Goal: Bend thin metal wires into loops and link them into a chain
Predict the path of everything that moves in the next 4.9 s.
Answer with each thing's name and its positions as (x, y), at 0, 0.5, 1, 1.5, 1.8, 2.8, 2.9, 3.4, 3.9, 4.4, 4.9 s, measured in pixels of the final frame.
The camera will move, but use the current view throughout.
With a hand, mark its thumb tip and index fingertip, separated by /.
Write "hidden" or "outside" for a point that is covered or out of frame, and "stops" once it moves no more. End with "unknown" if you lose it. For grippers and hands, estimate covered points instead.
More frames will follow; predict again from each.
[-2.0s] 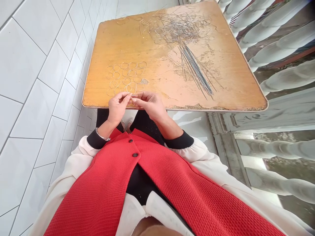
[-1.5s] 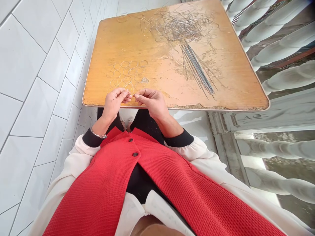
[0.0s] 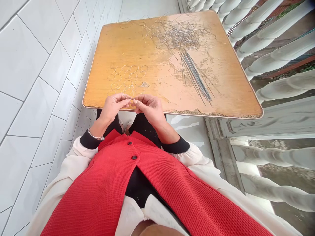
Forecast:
thin looped metal wire: (132, 96) (133, 101) (133, 102) (137, 94) (136, 96) (137, 97) (135, 96) (133, 96) (131, 95) (133, 98) (130, 96)
left hand: (132, 101)/(131, 101) (134, 103)/(132, 107) (134, 103)/(131, 107) (133, 95)/(131, 100) (132, 96)/(132, 100) (133, 96)/(134, 98) (132, 96)/(134, 98) (130, 92)/(131, 98) (131, 92)/(131, 96) (134, 96)/(130, 100) (130, 94)/(128, 96)
right hand: (132, 98)/(133, 101) (131, 93)/(136, 97) (132, 97)/(133, 97) (142, 83)/(139, 91) (138, 92)/(138, 99) (139, 87)/(137, 96) (139, 91)/(135, 98) (133, 100)/(133, 104) (134, 101)/(131, 101) (136, 100)/(134, 103) (138, 98)/(131, 103)

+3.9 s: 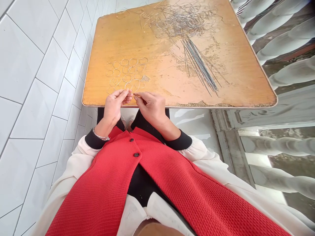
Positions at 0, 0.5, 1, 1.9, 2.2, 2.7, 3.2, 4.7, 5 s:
thin looped metal wire: (131, 91) (133, 93) (129, 92) (132, 95) (134, 97) (137, 102) (137, 99) stops
left hand: (130, 87)/(130, 92) (133, 92)/(130, 96) (129, 89)/(127, 92) (133, 93)/(130, 95) (134, 95)/(134, 97) (135, 98)/(133, 104) (133, 95)/(135, 98) (135, 95)/(137, 99) (135, 96)/(138, 100)
right hand: (134, 97)/(131, 97) (136, 95)/(134, 99) (137, 94)/(131, 99) (136, 96)/(130, 99) (135, 96)/(131, 101) (139, 90)/(136, 93) (137, 94)/(136, 100) (137, 86)/(137, 91) (137, 86)/(137, 91)

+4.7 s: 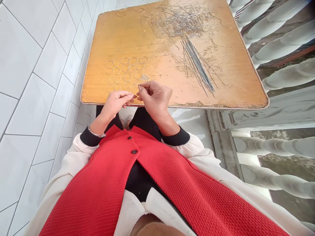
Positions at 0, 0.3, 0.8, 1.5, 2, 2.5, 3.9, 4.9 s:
thin looped metal wire: (137, 95) (137, 95) (136, 91) (132, 89) stops
left hand: (134, 94)/(136, 98) (135, 94)/(137, 99) (132, 93)/(133, 96) stops
right hand: (137, 85)/(136, 90) (137, 84)/(136, 89) (140, 82)/(138, 83) (137, 90)/(138, 97) (134, 92)/(133, 93) (135, 94)/(132, 96) (135, 90)/(135, 98) (135, 90)/(136, 95)

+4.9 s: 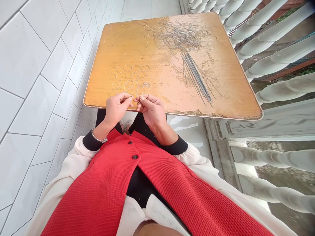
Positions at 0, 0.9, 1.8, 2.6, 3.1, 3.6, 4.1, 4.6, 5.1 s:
left hand: (132, 98)/(133, 101) (130, 100)/(132, 102) (131, 95)/(132, 95) (133, 96)/(134, 97) (137, 87)/(135, 100) (140, 91)/(133, 104) (133, 95)/(131, 99) (133, 100)/(134, 101) (132, 98)/(131, 100)

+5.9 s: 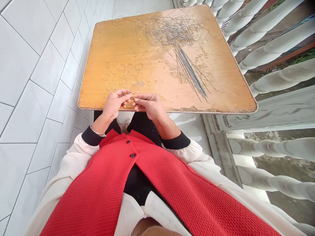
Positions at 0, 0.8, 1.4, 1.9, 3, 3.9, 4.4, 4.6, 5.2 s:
thin looped metal wire: (132, 94) (132, 93) (130, 93) (134, 95) (132, 96) (132, 98) (132, 99) (131, 98) (130, 88)
left hand: (131, 94)/(131, 94) (130, 96)/(129, 98) (129, 96)/(128, 97) (133, 95)/(131, 100) (132, 95)/(129, 103) (131, 97)/(128, 99) (132, 97)/(129, 101) (130, 95)/(128, 100) (130, 92)/(129, 95)
right hand: (130, 100)/(133, 101) (130, 97)/(132, 101) (129, 99)/(131, 100) (131, 98)/(131, 104) (133, 96)/(132, 100) (134, 98)/(133, 103) (134, 97)/(134, 104) (134, 99)/(135, 102) (138, 97)/(138, 99)

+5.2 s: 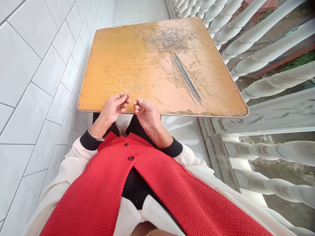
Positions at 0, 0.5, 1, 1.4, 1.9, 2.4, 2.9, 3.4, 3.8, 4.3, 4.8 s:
thin looped metal wire: (129, 91) (127, 93) (126, 97) (128, 99) (131, 101) (133, 102) (134, 100) (142, 98) (140, 96) (139, 99) (141, 101)
left hand: (129, 95)/(128, 98) (128, 97)/(127, 101) (125, 100)/(124, 102) (127, 96)/(124, 102) (128, 98)/(127, 103) (131, 98)/(129, 103) (132, 108)/(132, 105) (139, 100)/(139, 98) (135, 95)/(137, 97) (135, 95)/(138, 98) (137, 97)/(139, 103)
right hand: (136, 100)/(137, 102) (134, 100)/(135, 103) (131, 102)/(132, 106) (130, 100)/(133, 105) (131, 99)/(133, 104) (133, 94)/(134, 99) (136, 95)/(137, 98) (144, 88)/(145, 93) (140, 91)/(142, 95) (139, 94)/(142, 99) (142, 91)/(143, 96)

